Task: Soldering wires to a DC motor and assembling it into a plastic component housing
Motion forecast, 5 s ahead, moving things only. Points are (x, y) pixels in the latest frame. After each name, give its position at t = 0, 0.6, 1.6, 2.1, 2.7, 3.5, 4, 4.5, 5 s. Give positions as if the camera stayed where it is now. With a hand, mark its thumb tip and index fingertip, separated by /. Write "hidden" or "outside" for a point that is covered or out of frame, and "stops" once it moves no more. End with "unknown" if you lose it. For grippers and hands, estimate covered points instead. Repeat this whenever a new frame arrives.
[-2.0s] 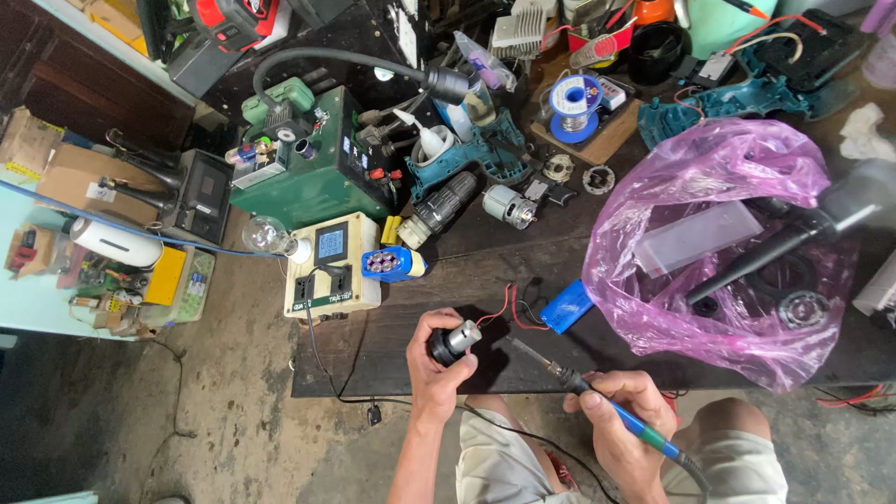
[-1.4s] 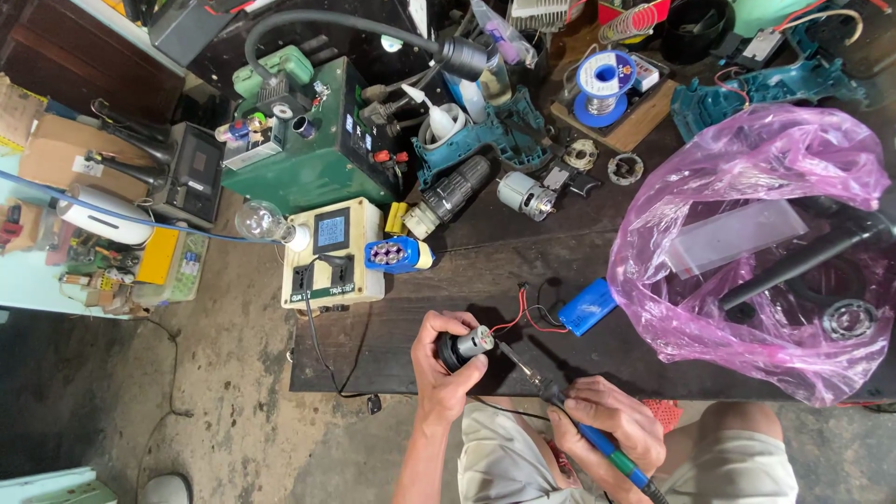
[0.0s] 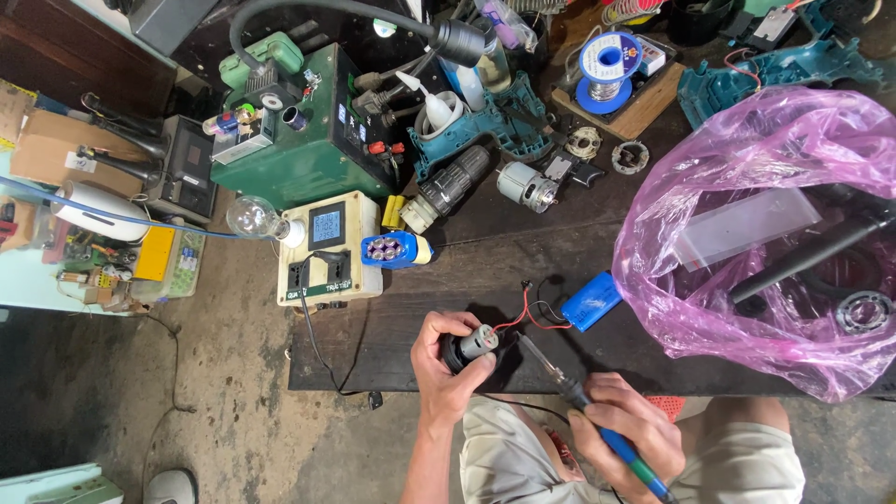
small DC motor with black fan: (470, 347) (474, 355) (502, 316) (481, 316) (484, 315) (482, 312) (483, 311) (492, 333) (489, 370)
blue-handled soldering iron: (595, 417) (540, 371) (629, 367) (659, 372) (665, 399) (630, 379) (658, 378) (666, 394) (660, 390)
left hand: (488, 356)/(466, 339) (480, 369)/(482, 346) (493, 335)/(508, 299) (486, 329)/(509, 332) (505, 340)/(513, 346) (501, 354)/(509, 359) (529, 349)/(512, 354) (484, 347)/(492, 309) (493, 387)/(482, 364)
right hand: (567, 421)/(592, 414) (523, 372)/(516, 362) (612, 376)/(602, 383) (653, 384)/(650, 364) (657, 388)/(635, 377) (595, 369)/(590, 360) (634, 353)/(623, 350) (649, 373)/(640, 373) (665, 400)/(644, 378)

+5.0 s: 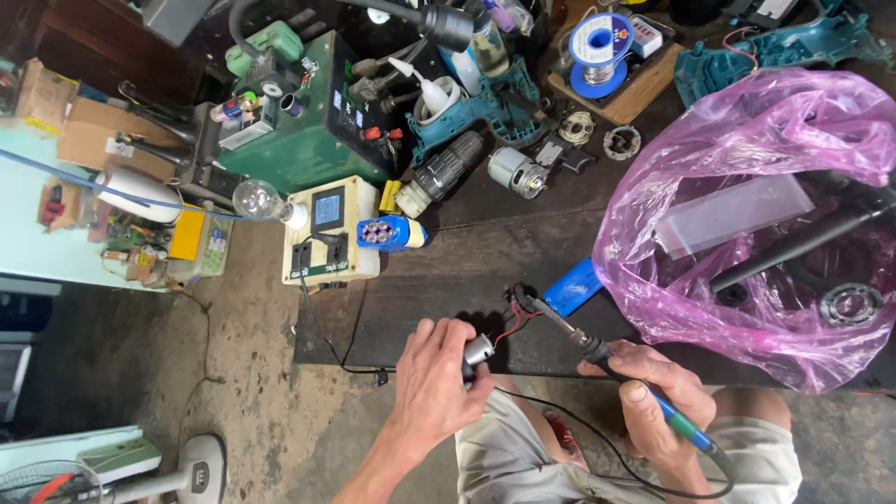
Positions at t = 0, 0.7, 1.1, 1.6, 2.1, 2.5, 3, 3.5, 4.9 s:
small DC motor with black fan: (475, 353) (511, 408) (506, 412) (499, 412) (498, 412) (498, 411) (497, 414) (493, 414) (503, 404)
blue-handled soldering iron: (630, 378) (659, 486) (652, 475) (627, 467) (611, 458) (607, 454) (591, 432) (587, 426) (625, 437)
left hand: (478, 370)/(467, 347) (530, 416)/(525, 375) (516, 425)/(511, 371) (506, 425)/(509, 363) (507, 425)/(513, 365) (506, 425)/(512, 365) (503, 428)/(515, 364) (499, 428)/(520, 365) (512, 413)/(523, 375)
right hand: (632, 388)/(616, 365) outside/(683, 480) (636, 487)/(637, 461) (609, 471)/(604, 455) (595, 462)/(591, 445) (591, 462)/(586, 440) (593, 444)/(582, 424) (591, 436)/(578, 412) (642, 446)/(628, 426)

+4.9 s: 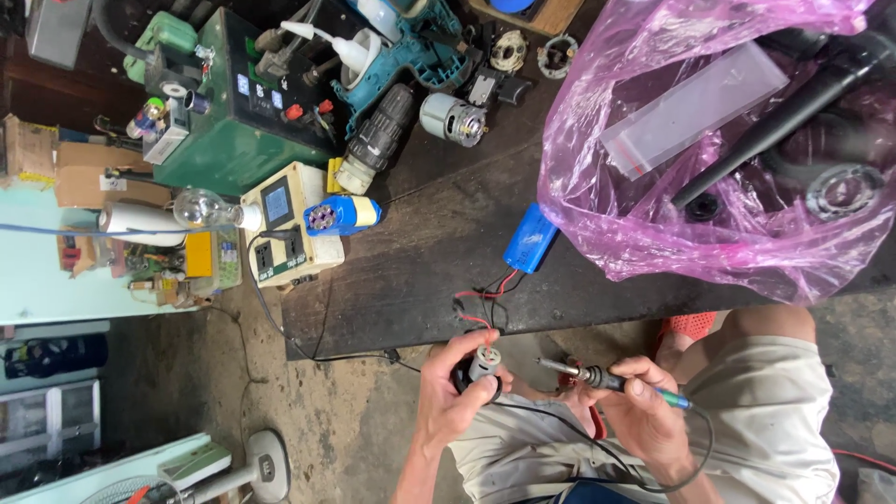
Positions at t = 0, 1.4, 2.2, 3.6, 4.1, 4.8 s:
small DC motor with black fan: (480, 371) (477, 382) (479, 378) (482, 384) (447, 384) (434, 350)
blue-handled soldering iron: (616, 381) (582, 378) (589, 394) (602, 437) (575, 410) (517, 354)
left hand: (491, 378)/(497, 337) (482, 388)/(489, 325) (490, 390)/(493, 324) (490, 396)/(501, 332) (435, 382)/(460, 351) (433, 347)/(439, 333)
right hand: (634, 387)/(617, 369) (584, 380)/(567, 365) (585, 402)/(577, 384) (571, 437)/(572, 423) (541, 433)/(561, 411) (485, 347)/(495, 335)

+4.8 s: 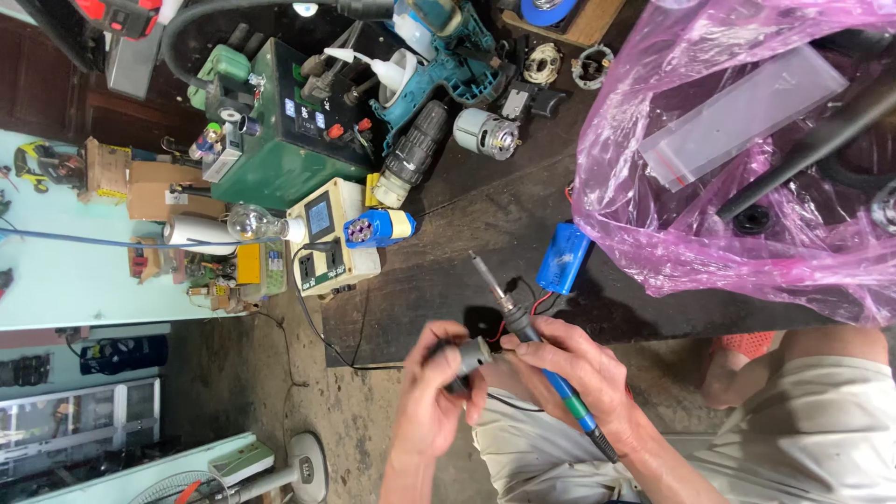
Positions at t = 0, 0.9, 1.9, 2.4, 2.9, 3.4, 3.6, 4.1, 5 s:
small DC motor with black fan: (463, 360) hidden hidden hidden hidden hidden hidden hidden (483, 312)
blue-handled soldering iron: (546, 367) (657, 412) (565, 427) (555, 412) (555, 411) (554, 409) (554, 410) (553, 409) (577, 422)
left hand: (462, 357)/(469, 343) (488, 334)/(488, 323) (470, 303)/(470, 308) (470, 305)/(471, 311) (471, 305)/(472, 313) (470, 306)/(471, 313) (470, 306)/(471, 313) (470, 306)/(472, 312) (480, 305)/(492, 290)
right hand: (514, 359)/(523, 347) (643, 434)/(653, 414) (551, 429)/(556, 407) (539, 414)/(538, 388) (539, 413)/(541, 392) (540, 407)/(539, 391) (538, 407)/(536, 392) (539, 406)/(535, 390) (559, 411)/(561, 400)

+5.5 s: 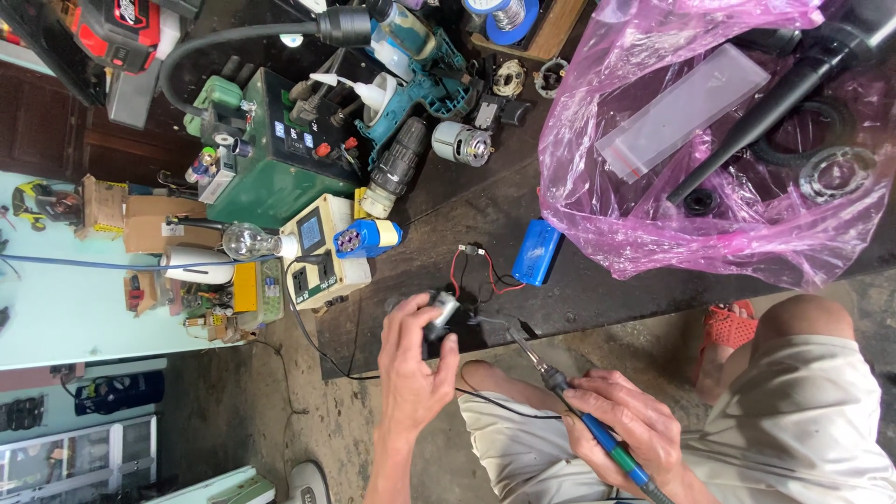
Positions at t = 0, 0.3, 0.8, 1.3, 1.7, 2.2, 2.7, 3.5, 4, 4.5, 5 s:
small DC motor with black fan: (437, 318) (423, 327) (420, 339) (436, 353) (434, 346) (455, 333) (428, 334) hidden hidden hidden hidden
blue-handled soldering iron: (580, 412) (573, 414) (558, 426) (550, 426) (553, 423) (579, 422) (547, 420) (530, 410) (530, 410) (530, 416) (538, 419)
left hand: (450, 337)/(437, 313) (433, 345)/(418, 327) (426, 353)/(420, 324) (441, 361)/(434, 348) (446, 345)/(436, 336) (470, 320)/(466, 322) (443, 318)/(444, 328) (445, 318)/(448, 328) (447, 318)/(449, 329) (447, 320)/(450, 331) (451, 306)/(459, 307)
right hand: (565, 415)/(570, 396) (559, 420)/(563, 402) (543, 433)/(550, 413) (535, 436)/(541, 414) (538, 434)/(543, 413) (566, 424)/(568, 405) (530, 427)/(530, 408) (511, 409)/(510, 390) (512, 411)/(512, 390) (514, 412)/(509, 398) (518, 415)/(515, 404)

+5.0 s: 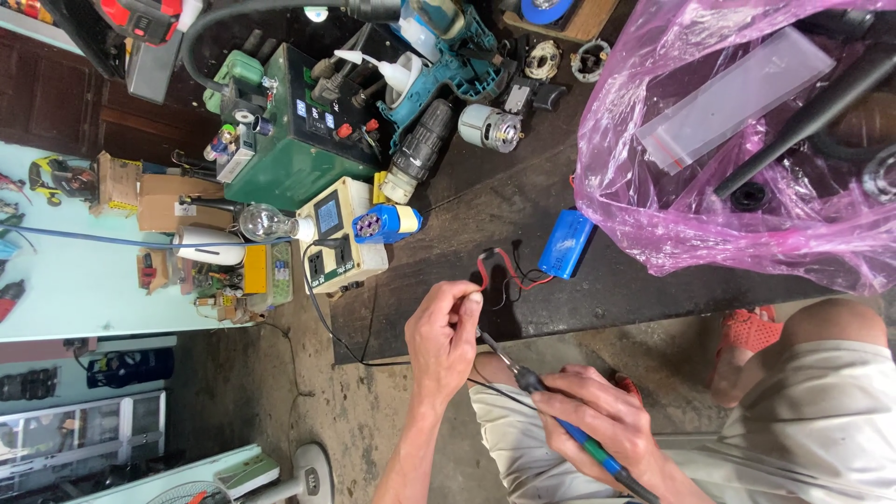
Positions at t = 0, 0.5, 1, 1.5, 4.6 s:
small DC motor with black fan: hidden (440, 329) (421, 335) (404, 301) hidden
blue-handled soldering iron: (560, 416) (653, 428) (660, 382) (483, 80) hidden
left hand: (473, 296)/(480, 298) (443, 319)/(435, 306) (423, 329)/(418, 298) (411, 310)/(392, 280) (319, 243)/(320, 231)
right hand: (539, 411)/(537, 399) (644, 432)/(645, 418) (642, 399)/(644, 380) (459, 87)/(475, 61) unknown

